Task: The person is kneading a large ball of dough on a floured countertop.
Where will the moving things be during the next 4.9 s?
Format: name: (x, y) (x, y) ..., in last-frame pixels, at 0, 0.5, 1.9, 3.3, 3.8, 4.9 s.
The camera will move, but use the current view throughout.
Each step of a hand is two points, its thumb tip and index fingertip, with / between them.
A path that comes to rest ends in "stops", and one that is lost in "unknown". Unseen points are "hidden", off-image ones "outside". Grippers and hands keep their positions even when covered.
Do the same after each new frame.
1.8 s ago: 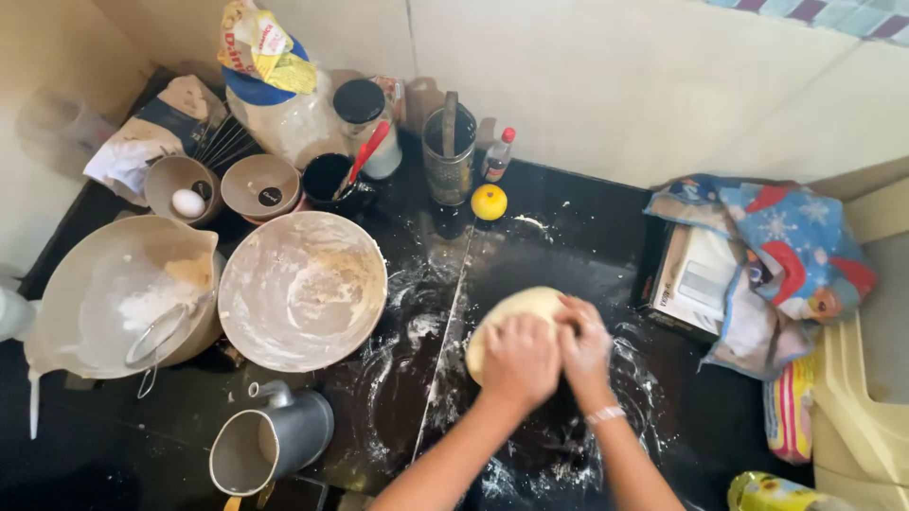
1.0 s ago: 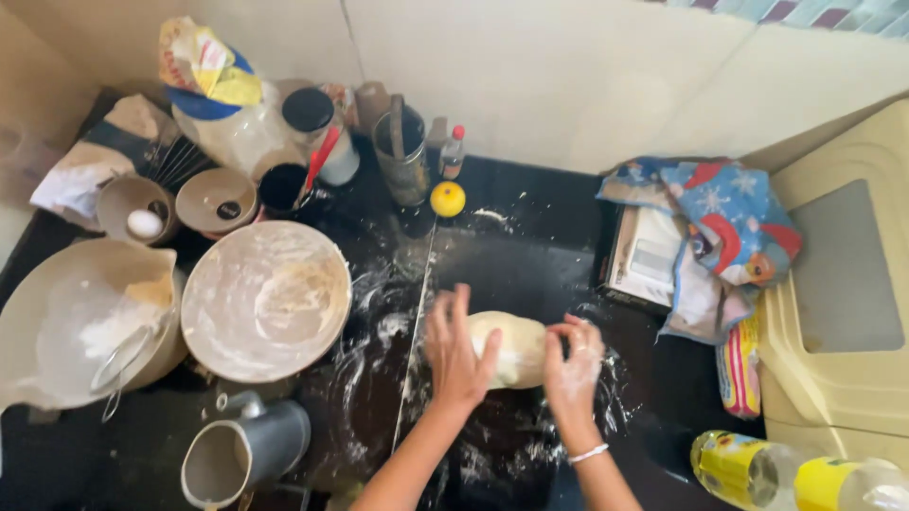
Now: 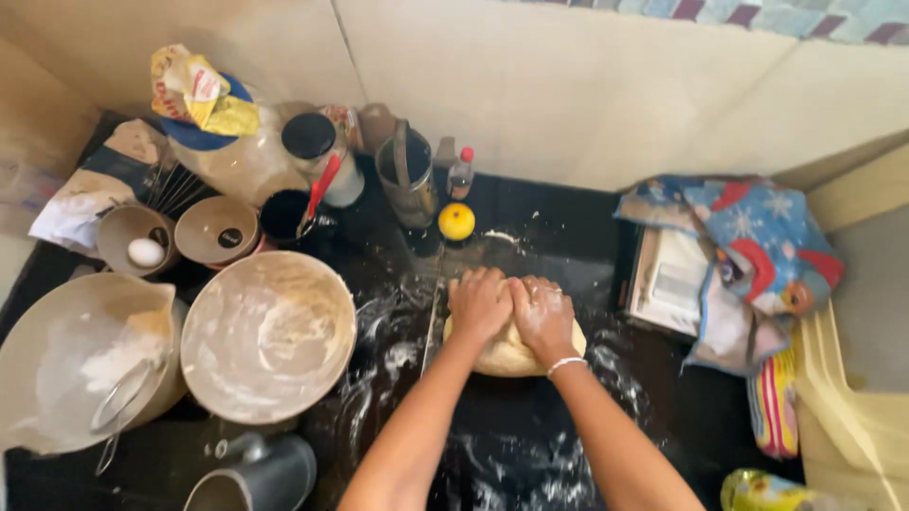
pale ball of dough: (513, 345) (508, 420) (508, 410) (505, 414) (509, 347) (507, 370)
left hand: (511, 287)/(501, 286) (497, 441)/(494, 458) (508, 427)/(496, 433) (502, 432)/(497, 442) (513, 281)/(504, 284) (506, 334)/(500, 344)
right hand: (504, 282)/(517, 293) (501, 444)/(513, 461) (505, 432)/(513, 441) (504, 437)/(514, 446) (520, 288)/(520, 288) (510, 339)/(516, 346)

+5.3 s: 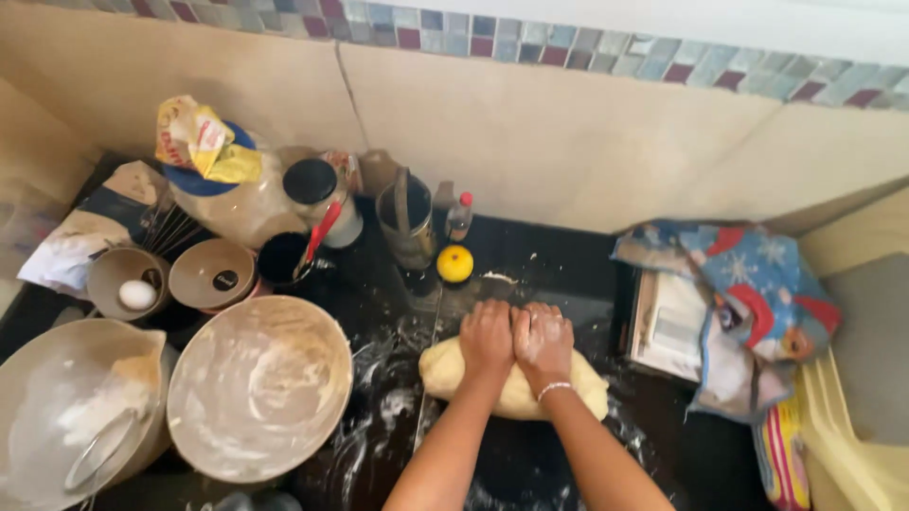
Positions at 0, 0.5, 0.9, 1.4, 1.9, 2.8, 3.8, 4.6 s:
pale ball of dough: (514, 383) (508, 480) (509, 452) (510, 393) (508, 484) (510, 380) (507, 418) (508, 419)
left hand: (509, 311)/(507, 315) (512, 509)/outside (512, 445)/(503, 455) (512, 315)/(500, 317) outside (516, 307)/(503, 318) (515, 396)/(502, 409) (514, 400)/(506, 392)
right hand: (522, 312)/(525, 316) (513, 509)/outside (516, 446)/(521, 454) (520, 313)/(522, 318) outside (522, 307)/(527, 313) (509, 410)/(524, 413) (520, 400)/(522, 408)

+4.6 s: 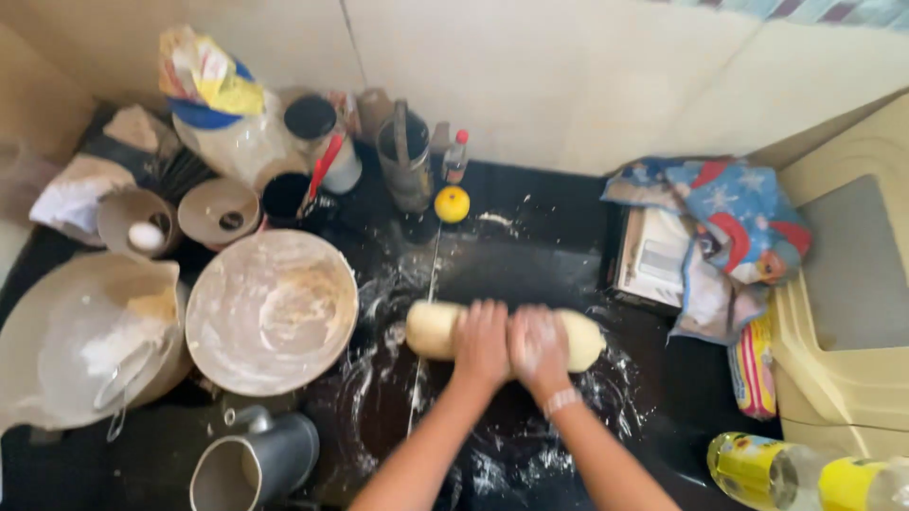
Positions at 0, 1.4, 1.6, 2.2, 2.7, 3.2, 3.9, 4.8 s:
pale ball of dough: (506, 336) (510, 315) (518, 317) (525, 374) (529, 337) (526, 384) (523, 346) (518, 331)
left hand: (511, 319)/(504, 313) (466, 342)/(444, 297) (505, 379)/(473, 340) (549, 456)/(544, 426) (532, 423)/(537, 421) (549, 466)/(536, 439) (546, 455)/(531, 419) (512, 408)/(510, 416)
right hand: (517, 318)/(519, 327) (578, 279)/(591, 285) (572, 276)/(577, 293) (509, 310)/(518, 318) (517, 207)/(530, 220) (507, 340)/(516, 366) (474, 239)/(466, 239) (484, 223)/(496, 220)

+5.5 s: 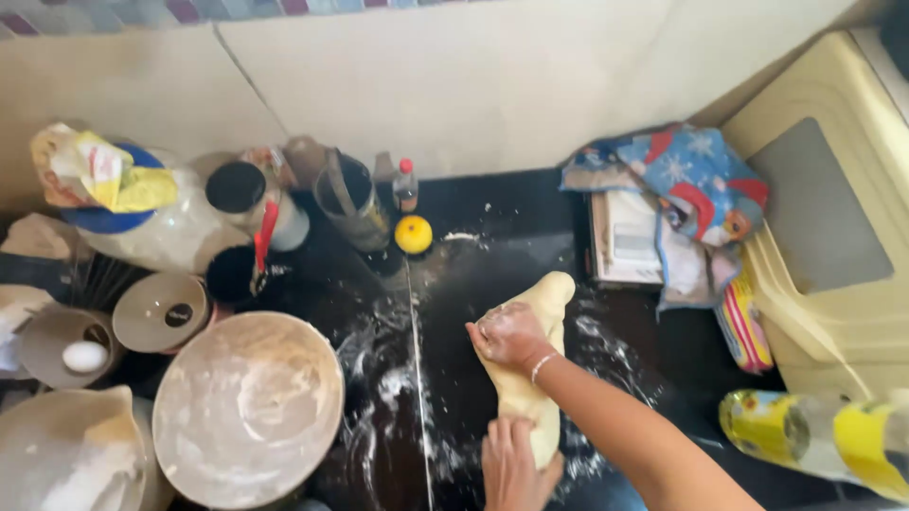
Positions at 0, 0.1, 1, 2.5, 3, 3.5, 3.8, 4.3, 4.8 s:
pale ball of dough: (527, 372) (521, 367) (524, 358) (522, 408) (517, 314) (525, 355) (529, 419) (532, 337) (514, 330)
left hand: (556, 457)/(532, 431) (578, 468)/(530, 422) (563, 478)/(525, 427) (546, 446)/(518, 399) (510, 267)/(505, 269) (523, 290)/(516, 301) (556, 458)/(539, 410) (537, 318)/(530, 296) (509, 226)/(511, 242)
right hand: (469, 323)/(492, 338) (462, 306)/(482, 315) (538, 265)/(536, 261) (551, 447)/(547, 410) (532, 263)/(527, 248) (524, 289)/(517, 285) (558, 473)/(551, 422) (544, 320)/(538, 300) (540, 310)/(544, 322)

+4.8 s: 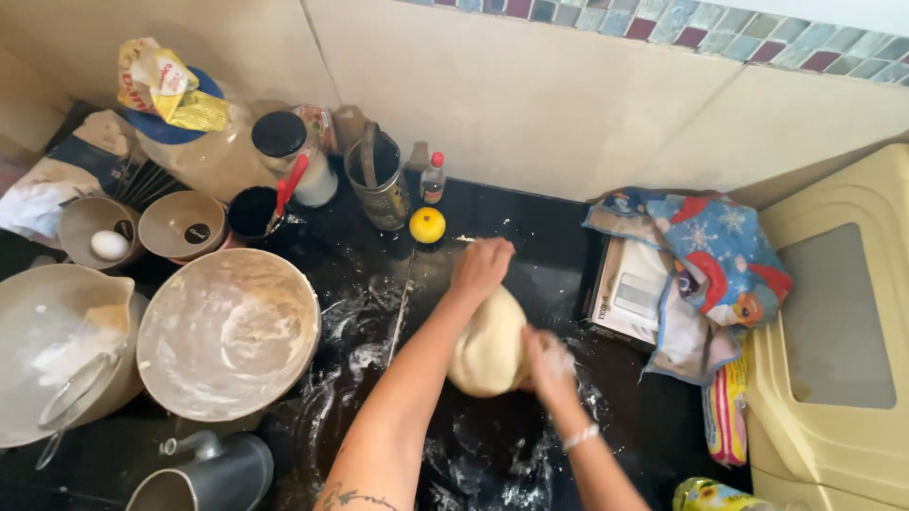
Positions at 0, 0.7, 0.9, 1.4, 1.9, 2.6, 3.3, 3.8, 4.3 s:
pale ball of dough: (487, 341) (468, 386) (479, 363) (473, 343) (469, 374) (477, 351) (454, 369) (487, 307) (470, 357)
left hand: (512, 240)/(511, 257) (482, 361)/(474, 374) (491, 316)/(485, 312) (504, 255)/(474, 266) (487, 334)/(483, 348) (514, 287)/(500, 304) (454, 400)/(449, 361) (518, 246)/(501, 266) (491, 261)/(477, 286)
right hand: (515, 328)/(519, 342) (520, 391)/(519, 352) (499, 366)/(536, 338) (468, 410)/(504, 368) (455, 427)/(496, 405) (557, 370)/(564, 348) (458, 402)/(469, 414) (546, 268)/(548, 276) (513, 335)/(527, 333)

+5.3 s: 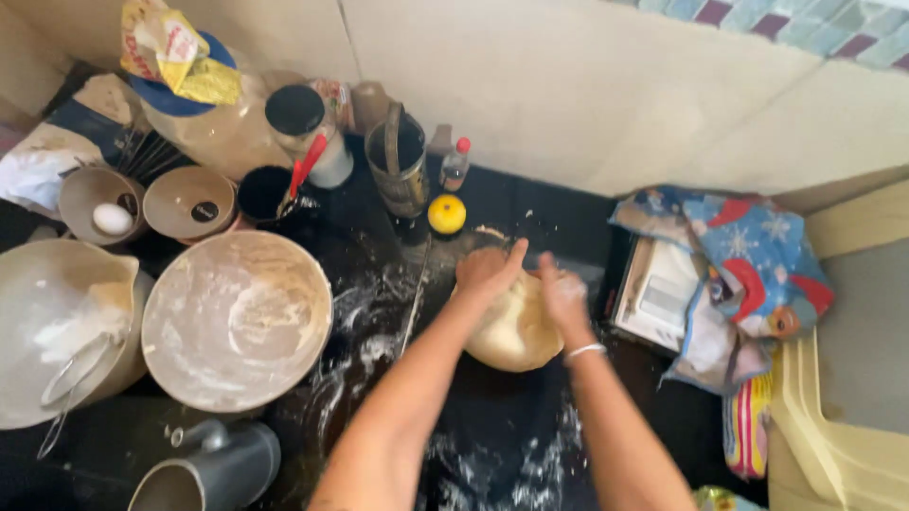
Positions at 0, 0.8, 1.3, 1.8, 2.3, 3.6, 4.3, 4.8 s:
pale ball of dough: (511, 322) (510, 310) (494, 366) (483, 350) (501, 340) (494, 344) (501, 353) (509, 336)
left hand: (525, 241)/(504, 272) (528, 264)/(521, 261) (534, 278)/(512, 302) (530, 372)/(510, 366) (551, 250)/(544, 249) (527, 252)/(510, 271) (536, 337)/(520, 342) (520, 239)/(505, 269)
right hand: (543, 258)/(529, 276) (539, 273)/(552, 271) (569, 332)/(557, 321) (521, 378)/(528, 329) (549, 361)/(550, 350) (537, 365)/(531, 365) (550, 331)/(549, 312) (557, 318)/(561, 320)

